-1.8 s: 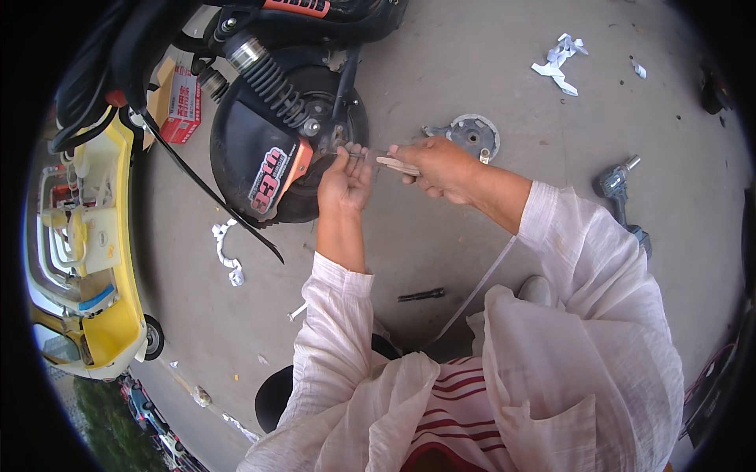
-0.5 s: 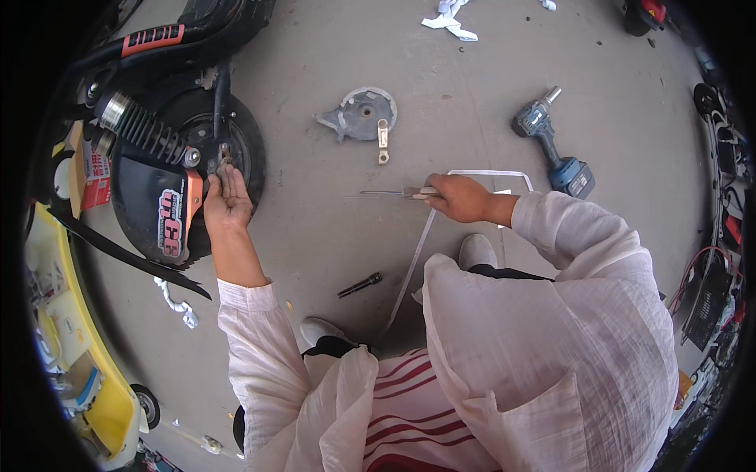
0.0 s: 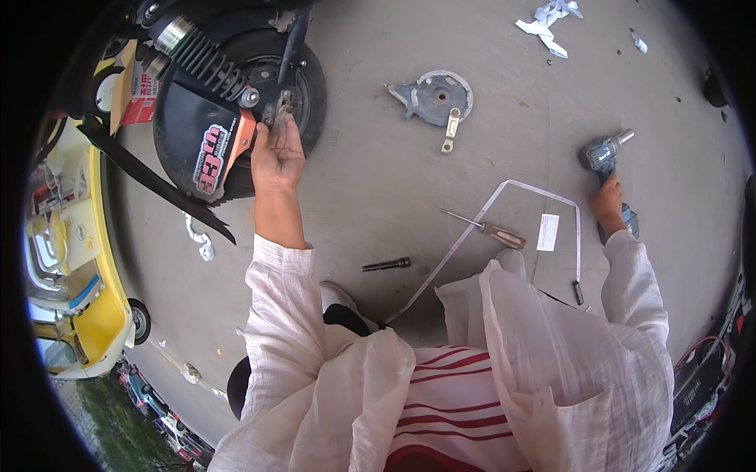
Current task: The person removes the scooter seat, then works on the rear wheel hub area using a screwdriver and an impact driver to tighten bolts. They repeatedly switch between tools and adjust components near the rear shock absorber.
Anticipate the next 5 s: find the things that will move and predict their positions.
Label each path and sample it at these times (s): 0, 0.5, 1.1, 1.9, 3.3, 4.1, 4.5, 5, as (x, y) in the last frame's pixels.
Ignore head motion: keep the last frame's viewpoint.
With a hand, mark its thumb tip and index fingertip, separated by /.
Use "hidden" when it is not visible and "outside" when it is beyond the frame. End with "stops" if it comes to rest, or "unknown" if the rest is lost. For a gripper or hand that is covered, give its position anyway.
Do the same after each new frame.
blue cordless impact driver: (607, 183) (592, 154) (465, 210) (501, 140) (532, 230) (433, 293) (253, 272) (270, 216)
silver deep socket: (624, 137) (533, 88) (399, 212) (363, 221) (376, 177) hidden hidden hidden
long black socket: (386, 264) (386, 264) (386, 264) (386, 264) (372, 190) (357, 189) (310, 155) (308, 132)
left hand: (257, 126)/(275, 116) (388, 135)/(370, 113) (421, 249)/(418, 233) (371, 234)/(357, 229) (382, 190)/(374, 177) (364, 187)/(362, 172) (316, 151)/(306, 134) (287, 121)/(308, 108)
right hand: (593, 193)/(615, 171) (575, 172)/(569, 162) (495, 260)/(480, 235) (523, 184)/(514, 175) (473, 232)/(457, 219) (447, 237)/(434, 223) (410, 209)/(403, 197) (371, 198)/(374, 194)

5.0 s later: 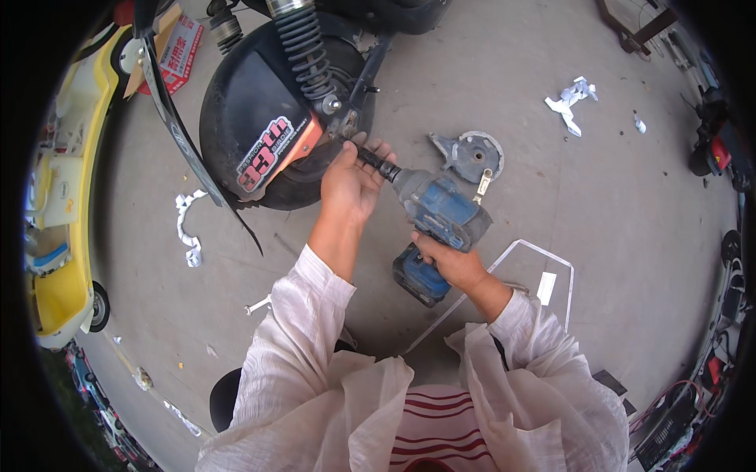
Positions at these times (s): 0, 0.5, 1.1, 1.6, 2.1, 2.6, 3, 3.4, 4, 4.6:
blue cordless impact driver: (437, 228) (433, 218) (453, 217) (462, 222) (455, 224) (442, 214) (447, 200) (439, 197) (445, 185) (445, 178)
long black socket: (373, 159) (370, 159) (371, 161) (372, 165) (371, 156) (362, 153) (362, 149) (365, 150) (363, 145) (364, 143)
left hand: (344, 142)/(366, 136) (343, 143)/(364, 138) (332, 140)/(336, 138) (326, 149)/(335, 146) (328, 143)/(336, 136) (327, 142)/(332, 137) (326, 142)/(331, 137) (299, 161)/(304, 161) (304, 153)/(302, 145) (306, 152)/(304, 144)
right hand: (416, 238)/(417, 234) (415, 232)/(418, 221) (431, 236)/(433, 220) (436, 241)/(437, 227) (428, 235)/(425, 231) (420, 231)/(421, 218) (426, 224)/(426, 202) (433, 226)/(432, 201) (437, 215)/(436, 196) (443, 218)/(437, 193)

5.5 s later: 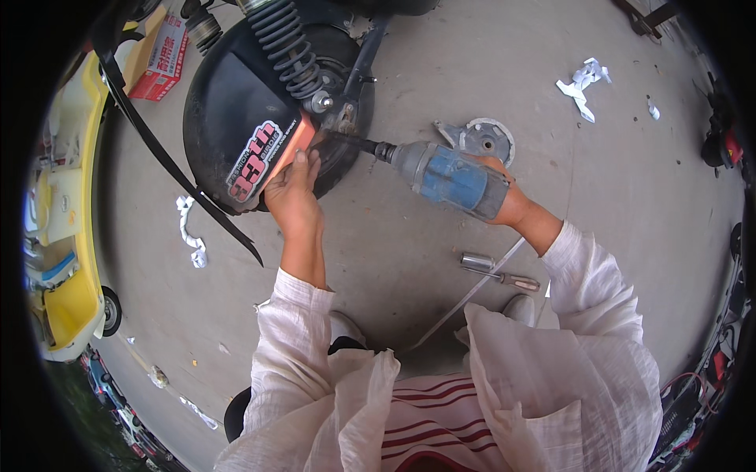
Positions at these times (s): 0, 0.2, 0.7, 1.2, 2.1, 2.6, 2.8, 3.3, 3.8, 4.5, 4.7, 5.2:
clear-handled screwdriver: (503, 277) (503, 277) (503, 277) (503, 277) (423, 156) (396, 148) (394, 146) (389, 141) (395, 147) (419, 132) (416, 131) (416, 122)
blue cordless impact driver: (455, 182) (454, 195) (581, 202) (601, 234) (607, 242) stops
long black socket: (360, 143) (362, 149) (539, 141) (614, 181) stops
left hand: (300, 154)/(297, 145) (299, 153)/(298, 147) (299, 168)/(300, 167) (253, 184)/(241, 179) (371, 121)/(387, 117) (337, 126)/(353, 117) (336, 127)/(352, 116) (366, 128)/(385, 116) (391, 132)/(402, 142) (230, 308)/(247, 283) (230, 303)/(246, 278) (221, 298)/(238, 274)
right hand: (450, 202)/(445, 174) (449, 207)/(447, 176) (570, 217)/(572, 201) (594, 243)/(598, 235) (455, 187)/(451, 162) (428, 174)/(412, 142) (429, 174)/(409, 143) (422, 170)/(422, 137) (413, 167)/(429, 149) (439, 158)/(436, 133) (435, 157)/(433, 134) (448, 147)/(421, 119)

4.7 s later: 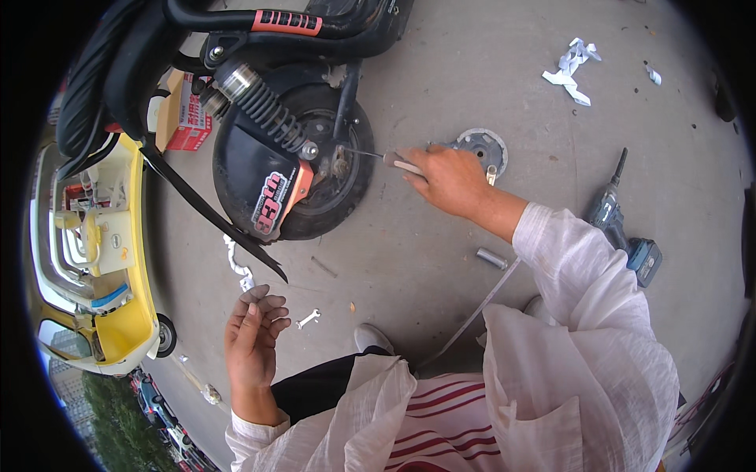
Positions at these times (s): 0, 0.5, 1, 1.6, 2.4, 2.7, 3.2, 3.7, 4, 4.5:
clear-handled screwdriver: (392, 159) (390, 152) (389, 154) (476, 134) (558, 165) (477, 262) (660, 184) hidden hidden hidden
grey drum brake plate with lever: (478, 152) (478, 152) (478, 152) (472, 155) (583, 156) (589, 159) stops
left hand: (252, 305)/(265, 288) (247, 302)/(261, 286) (242, 307)/(254, 292) (232, 318)/(246, 295) (234, 318)/(253, 300) (248, 299)/(267, 282) (274, 292)/(289, 282) (342, 284)/(330, 268) (345, 287)/(336, 277) (314, 317)/(312, 314)
right hand: (413, 178)/(408, 158) (423, 167)/(393, 148) (405, 170)/(413, 155) (488, 153)/(489, 134) (552, 184)/(556, 164) (494, 260)/(494, 247) (643, 186)/(652, 188) (591, 173)/(594, 160) (508, 213)/(501, 190) (452, 257)/(445, 235)

